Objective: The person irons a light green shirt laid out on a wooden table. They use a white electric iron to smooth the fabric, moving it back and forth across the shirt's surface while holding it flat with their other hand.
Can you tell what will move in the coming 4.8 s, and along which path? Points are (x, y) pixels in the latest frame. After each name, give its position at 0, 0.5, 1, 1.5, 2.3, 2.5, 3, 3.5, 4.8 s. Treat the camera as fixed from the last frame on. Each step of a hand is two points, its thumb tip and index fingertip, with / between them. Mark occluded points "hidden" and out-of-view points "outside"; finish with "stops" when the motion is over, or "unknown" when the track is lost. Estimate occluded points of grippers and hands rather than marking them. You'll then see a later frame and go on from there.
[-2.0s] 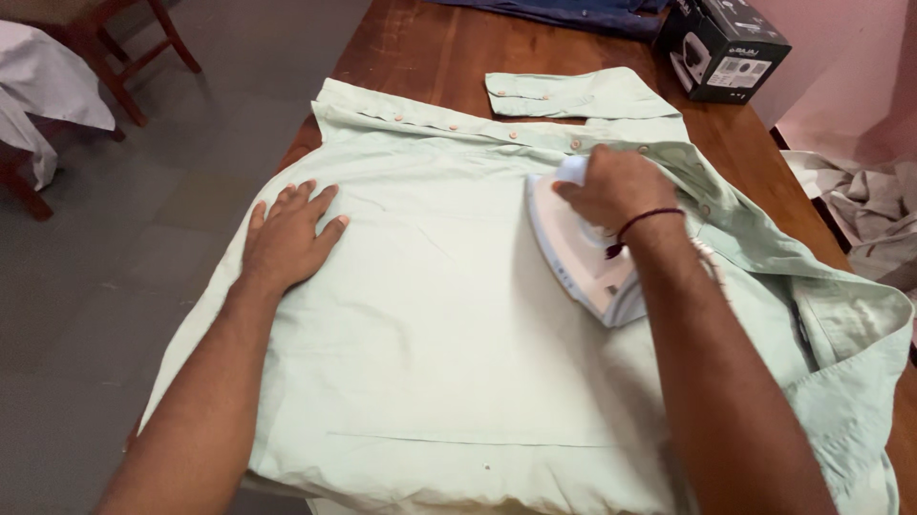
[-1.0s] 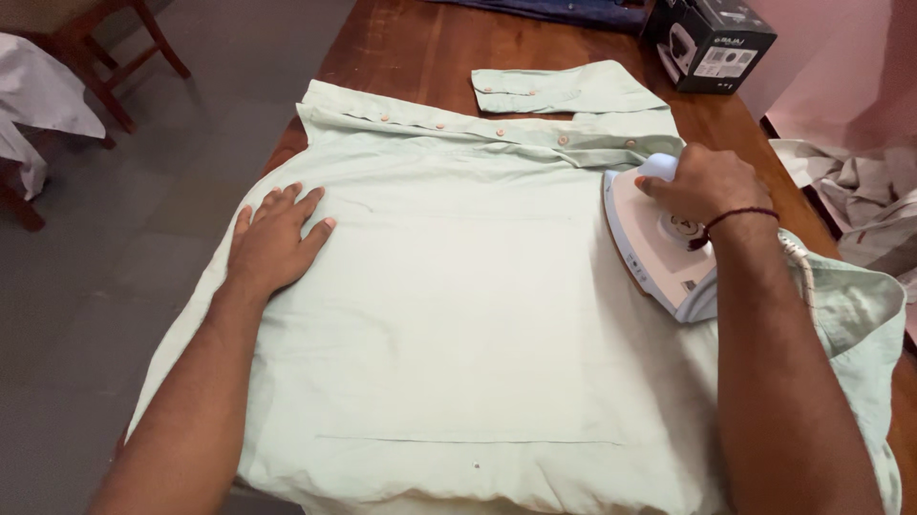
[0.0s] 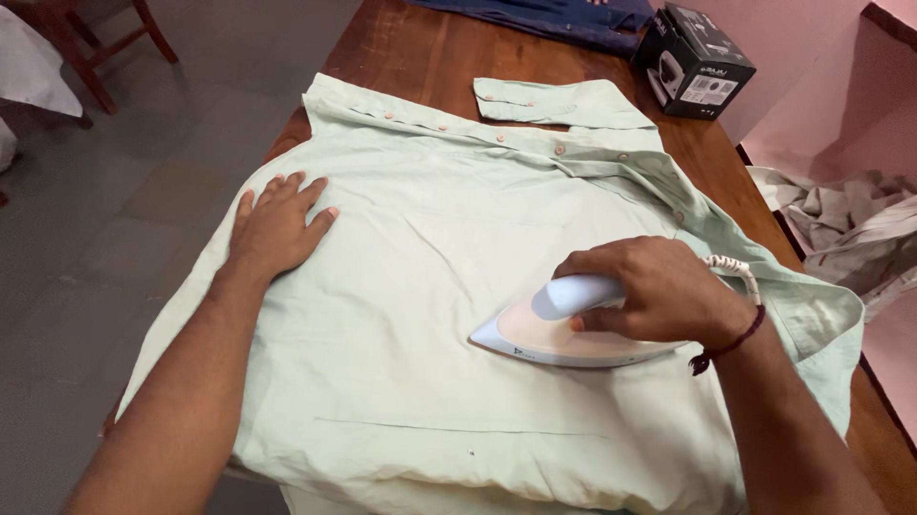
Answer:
white and blue electric iron: (580, 323) (583, 260) (553, 334) (551, 296) (545, 288) (538, 311) (536, 271) (526, 302) (506, 298)
right hand: (569, 328)/(560, 276) (551, 230)/(581, 208) (554, 343)/(541, 291) (529, 289)/(540, 248) (520, 278)/(540, 241) (518, 311)/(529, 266) (508, 257)/(533, 224) (501, 294)/(524, 255) (472, 290)/(503, 251)

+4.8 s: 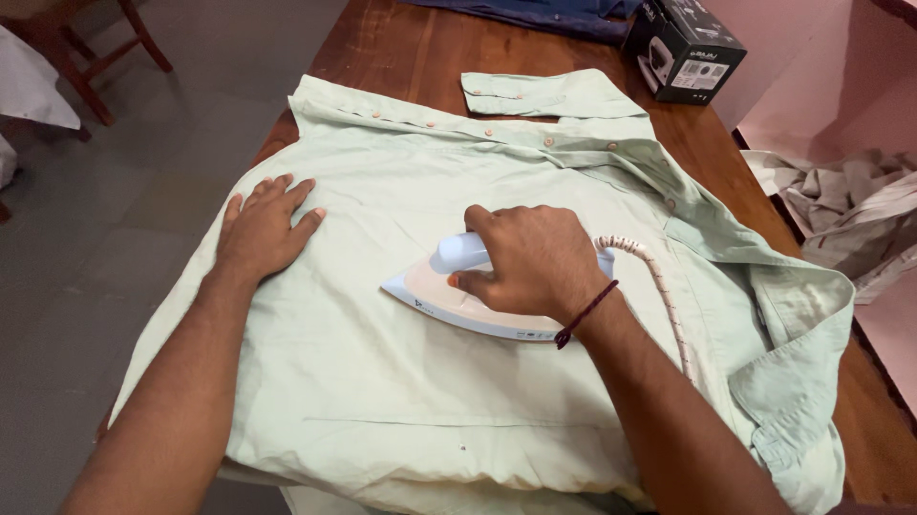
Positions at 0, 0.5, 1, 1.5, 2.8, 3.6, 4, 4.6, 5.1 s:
white and blue electric iron: (490, 289) (485, 248) (474, 283) (472, 243) (440, 243) (421, 279) (413, 240) (396, 267) (391, 238)
left hand: (320, 215)/(309, 183) (317, 217)/(307, 184) (317, 217)/(310, 183) (319, 219)/(308, 184) (318, 219)/(308, 184) (296, 201)/(297, 176) (283, 209)/(298, 187) stops
right hand: (456, 282)/(486, 242) (450, 229)/(488, 202) (446, 281)/(470, 240) (435, 224)/(473, 193) (404, 233)/(438, 197) (381, 275)/(412, 231) (370, 227)/(405, 191) (353, 262)/(387, 220) (347, 225)/(384, 192)

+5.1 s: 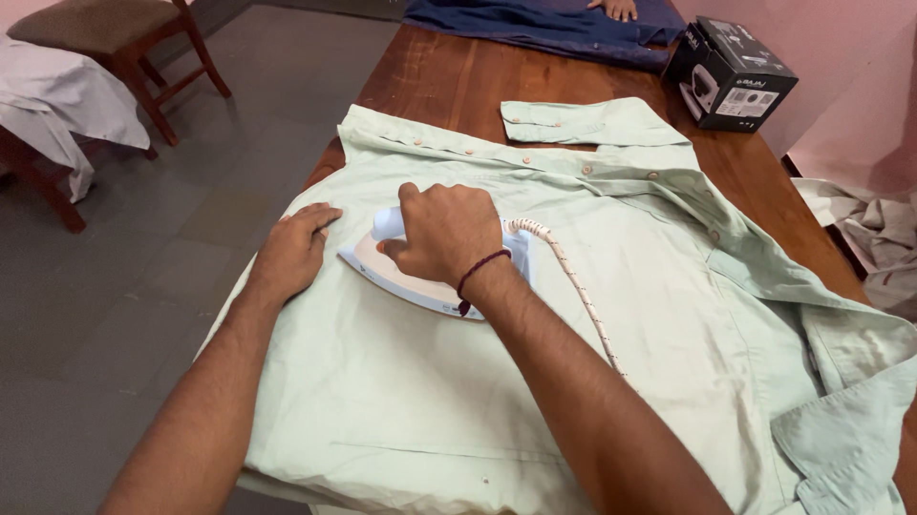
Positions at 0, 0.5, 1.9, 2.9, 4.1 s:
white and blue electric iron: (427, 265) (415, 286) (412, 250) (399, 248) (383, 224)
left hand: (321, 230)/(337, 212) (311, 227)/(326, 207) (282, 219)/(296, 188) (398, 420)/(424, 352) (409, 419)/(431, 348)
right hand: (385, 251)/(422, 220) (379, 285)/(408, 244) (364, 237)/(397, 203) (356, 241)/(387, 202) (333, 206)/(366, 176)

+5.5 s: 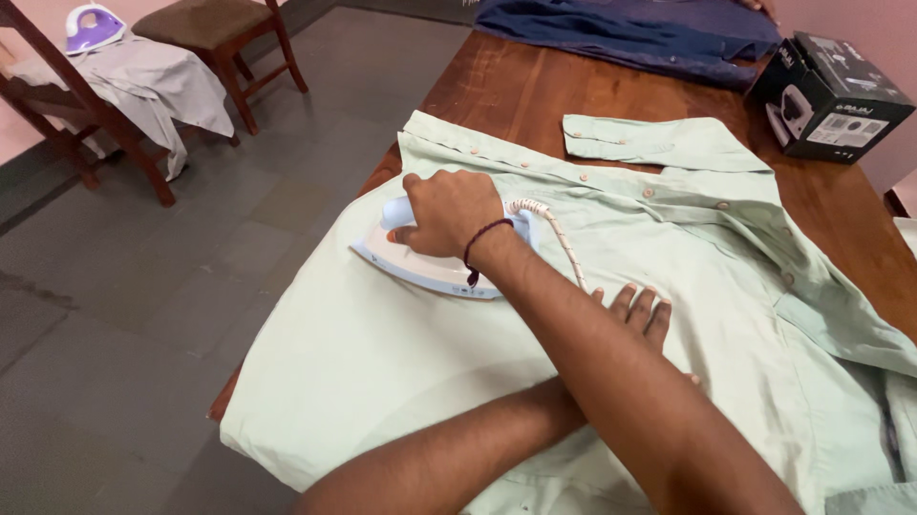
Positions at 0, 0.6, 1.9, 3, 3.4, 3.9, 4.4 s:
white and blue electric iron: (437, 249) (446, 237) (429, 246) (432, 242) (399, 261) (421, 242) (417, 256)
light green shirt: (605, 283) (617, 279) (485, 359) (471, 352) stops
left hand: (684, 380)/(659, 306) (681, 362)/(678, 311) (377, 370)/(376, 311) (372, 374)/(367, 311) (374, 373)/(366, 311) (371, 376)/(365, 313) (367, 378)/(361, 313)
right hand: (397, 240)/(423, 200) (407, 223)/(434, 190) (390, 227)/(420, 199) (386, 208)/(424, 190) (354, 248)/(382, 208) (372, 216)/(408, 194) (369, 235)/(404, 200)

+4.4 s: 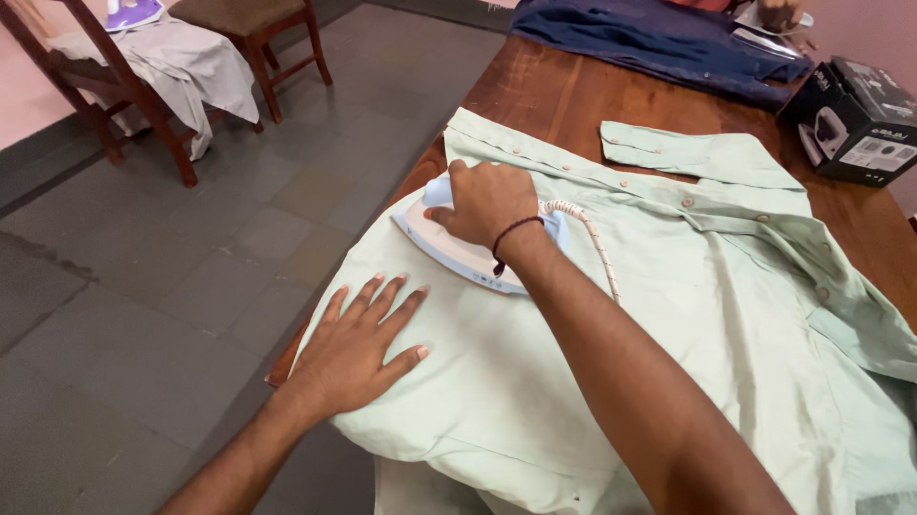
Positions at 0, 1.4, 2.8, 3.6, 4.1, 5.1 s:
white and blue electric iron: (473, 239) (495, 273) (528, 264) (534, 287) (562, 267) (568, 270)
light green shirt: (530, 332) (557, 354) (594, 352) (589, 369) (627, 391) (627, 391)
left hand: (423, 350)/(418, 289) (397, 220)/(418, 196) (372, 225)/(402, 199) (431, 244)/(448, 222) (441, 247)/(449, 219) (438, 244)/(444, 211)
right hand: (430, 216)/(464, 185) (451, 254)/(485, 225) (491, 247)/(525, 215) (496, 274)/(528, 238) (526, 244)/(558, 217) (534, 251)/(565, 221)

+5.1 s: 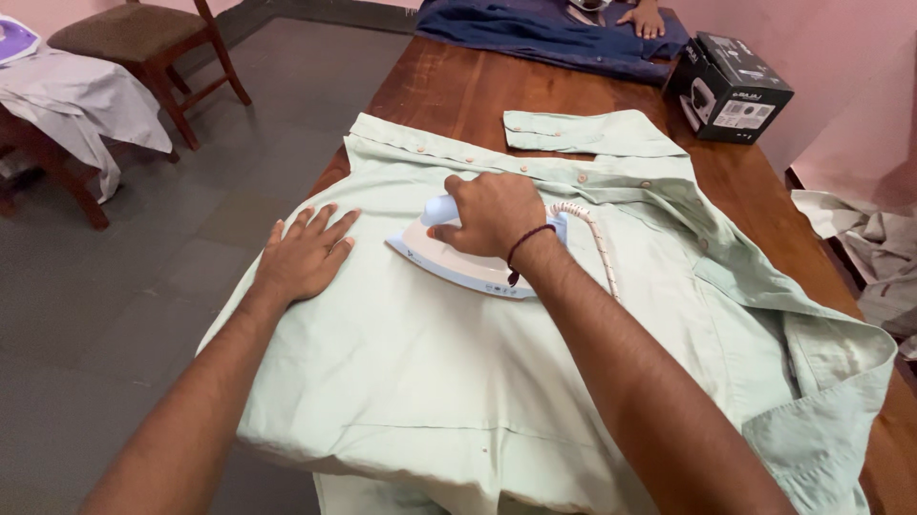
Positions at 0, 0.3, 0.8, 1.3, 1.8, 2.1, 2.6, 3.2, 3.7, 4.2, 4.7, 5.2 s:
white and blue electric iron: (473, 248) (469, 275) (468, 262) (477, 300) (498, 264) (500, 277) (520, 279) (527, 283) (528, 279) (531, 273) (515, 290) (544, 257)
left hand: (350, 244)/(353, 210) (346, 240)/(352, 209) (372, 244)/(375, 213) (366, 248)/(364, 214) (368, 247)/(364, 212) (367, 247)/(362, 214) (366, 246)/(363, 214) (365, 247)/(360, 214) (360, 247)/(357, 212) (361, 242)/(354, 210) (407, 254)/(396, 220) (402, 255)/(395, 220)
right hand: (437, 235)/(463, 203) (433, 265)/(457, 229) (428, 252)/(452, 216) (439, 292)/(463, 253) (460, 251)/(488, 219) (462, 268)/(491, 233) (481, 266)/(508, 233) (491, 270)/(517, 237) (494, 266)/(518, 234) (492, 257)/(527, 230) (476, 274)/(511, 246) (506, 240)/(540, 218)

